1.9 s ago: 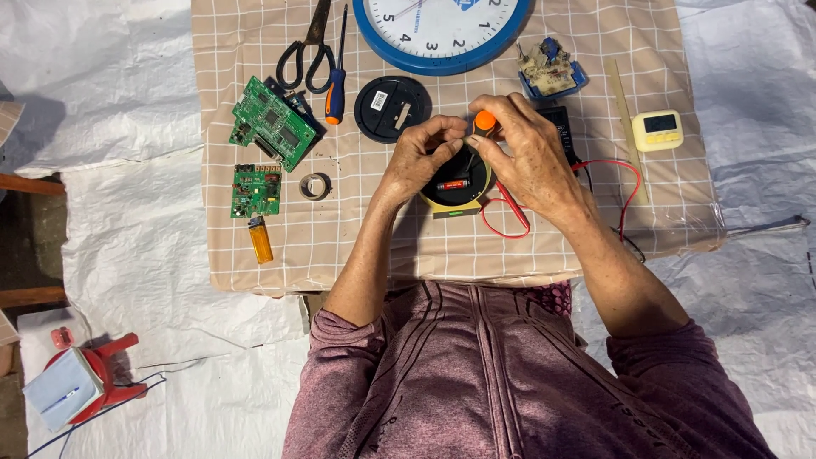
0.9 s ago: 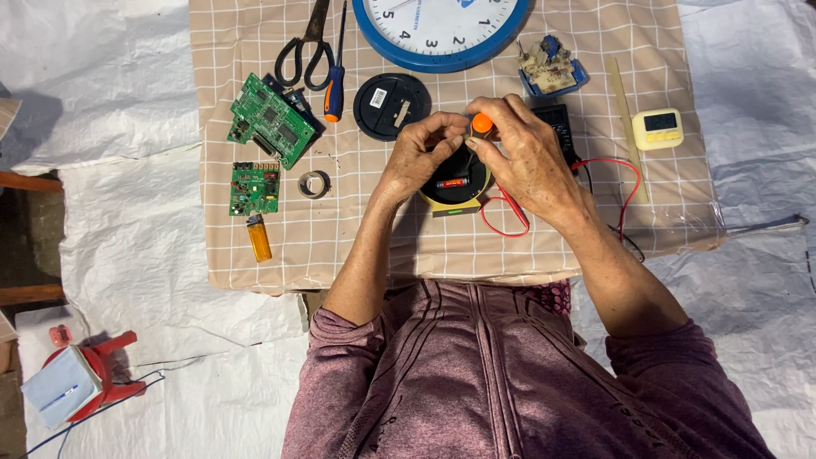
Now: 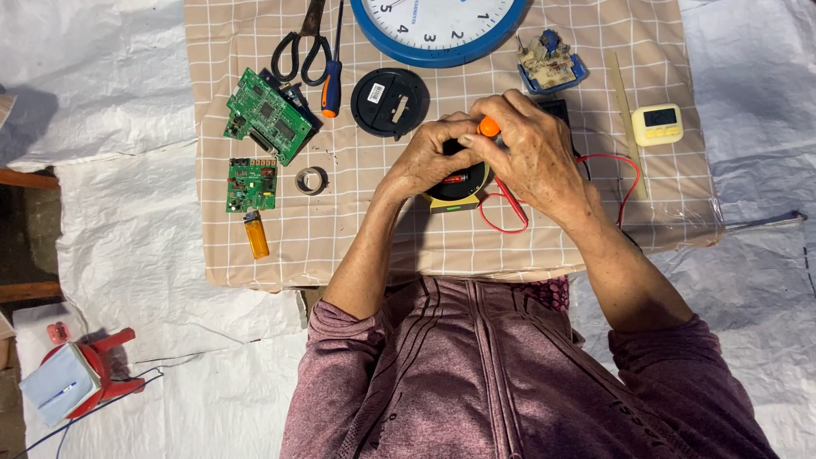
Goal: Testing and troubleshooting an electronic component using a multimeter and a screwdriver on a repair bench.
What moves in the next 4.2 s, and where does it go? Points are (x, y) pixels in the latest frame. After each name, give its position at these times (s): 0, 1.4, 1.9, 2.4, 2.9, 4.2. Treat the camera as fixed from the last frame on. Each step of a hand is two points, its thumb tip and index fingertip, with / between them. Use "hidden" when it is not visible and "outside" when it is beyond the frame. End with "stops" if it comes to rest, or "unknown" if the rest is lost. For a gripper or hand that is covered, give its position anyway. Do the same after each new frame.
screwdriver with orange-capped handle: (488, 129) (495, 110) (494, 112) (492, 115) (496, 125) (484, 120)
right hand: (468, 135)/(471, 111) (481, 115)/(492, 106) (480, 117)/(490, 106) (477, 122)/(485, 106) (474, 134)/(480, 118) (487, 127)/(476, 105)

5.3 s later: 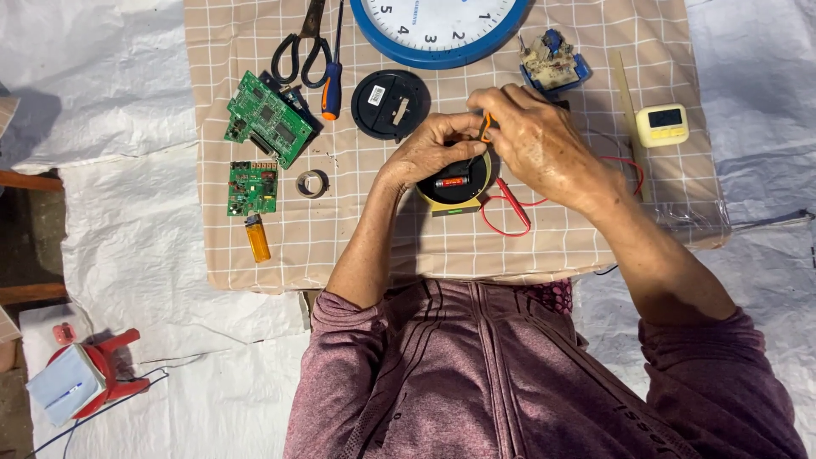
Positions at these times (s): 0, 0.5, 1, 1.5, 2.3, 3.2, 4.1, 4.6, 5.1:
screwdriver with orange-capped handle: (487, 125) (487, 123) (492, 122) (501, 118) (502, 117) (512, 116) (509, 116) stops
left hand: (485, 146)/(496, 141) (484, 146)/(489, 146) (483, 146)/(496, 133) (488, 149)/(500, 141) (492, 148)/(502, 144) (435, 171)/(421, 138) (431, 188)/(417, 156) stops
right hand: (496, 136)/(476, 107) (498, 134)/(471, 100) (501, 133)/(473, 100) (487, 130)/(499, 115) (491, 125)/(492, 99) (499, 125)/(501, 93) (498, 124)/(498, 94) (495, 126)/(494, 94) (494, 128)/(491, 96)

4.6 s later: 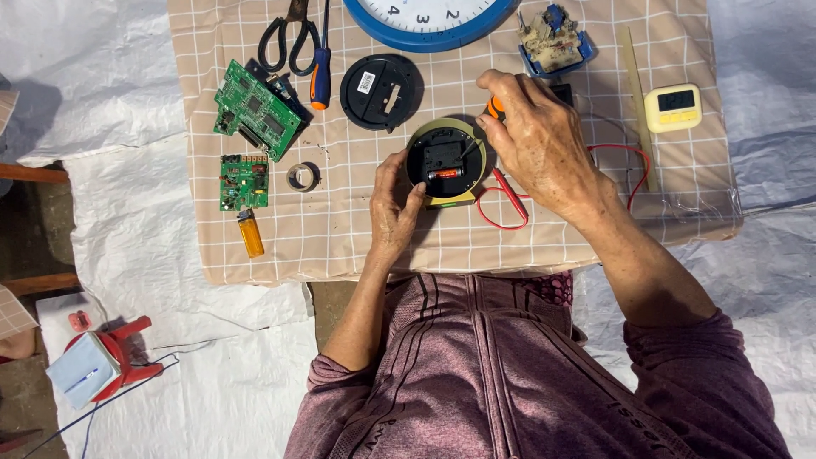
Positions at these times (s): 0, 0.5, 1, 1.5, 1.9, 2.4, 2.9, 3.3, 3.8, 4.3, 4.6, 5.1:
screwdriver with orange-capped handle: (495, 110) (492, 110) (483, 120) (481, 132) (487, 130) (478, 129) (470, 128) (467, 129) (466, 127) (465, 124) (463, 125) (469, 113)
left hand: (420, 184)/(406, 150) (419, 185)/(406, 151) (443, 164)/(429, 125) (469, 149)/(475, 107) (477, 155)/(483, 131) (485, 138)/(488, 133) (487, 138)/(486, 127) (483, 136)/(485, 129) (479, 136)/(484, 133) (478, 132)/(483, 124) stops
right hand: (483, 118)/(481, 85) (482, 121)/(477, 87) (474, 135)/(466, 98) (476, 147)/(465, 108) (465, 136)/(486, 121) (464, 117)/(482, 110) (474, 124)/(477, 112) (476, 127)/(467, 112) (466, 121)/(477, 108) (466, 131)/(465, 111) (466, 127)/(461, 111) (458, 121)/(460, 87)

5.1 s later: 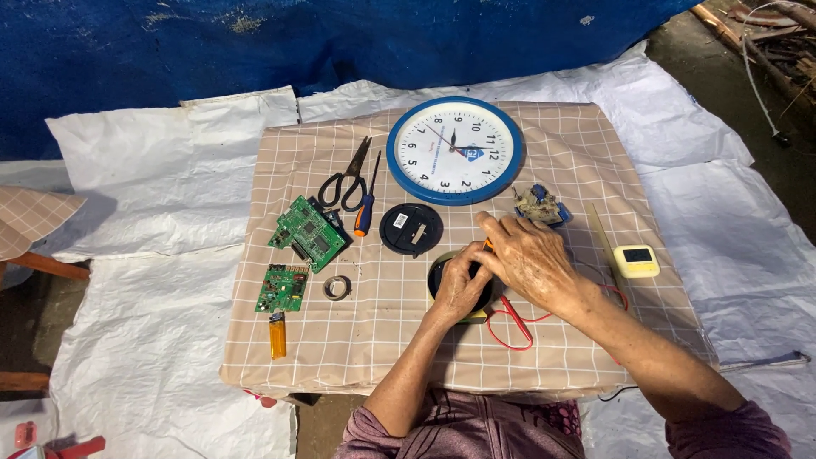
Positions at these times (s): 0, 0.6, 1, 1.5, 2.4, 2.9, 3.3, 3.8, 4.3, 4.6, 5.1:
right hand: (479, 251)/(481, 228) (485, 259)/(472, 236) (492, 253)/(477, 242) (491, 249)/(484, 235) (473, 239)/(485, 227) (485, 240)/(469, 215) (481, 250)/(464, 215) (475, 246)/(487, 230) (488, 245)/(485, 228) (482, 243)/(495, 229) (484, 247)/(491, 234)

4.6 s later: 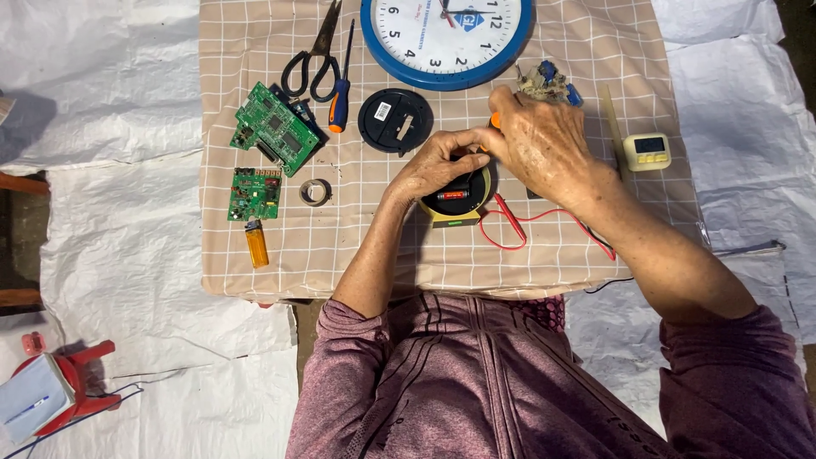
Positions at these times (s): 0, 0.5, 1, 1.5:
screwdriver with orange-capped handle: (495, 124) (486, 139) (478, 146) (484, 140)
right hand: (479, 132)/(496, 114) (482, 138)/(490, 121) (487, 153)/(471, 130) (481, 150)/(468, 113)

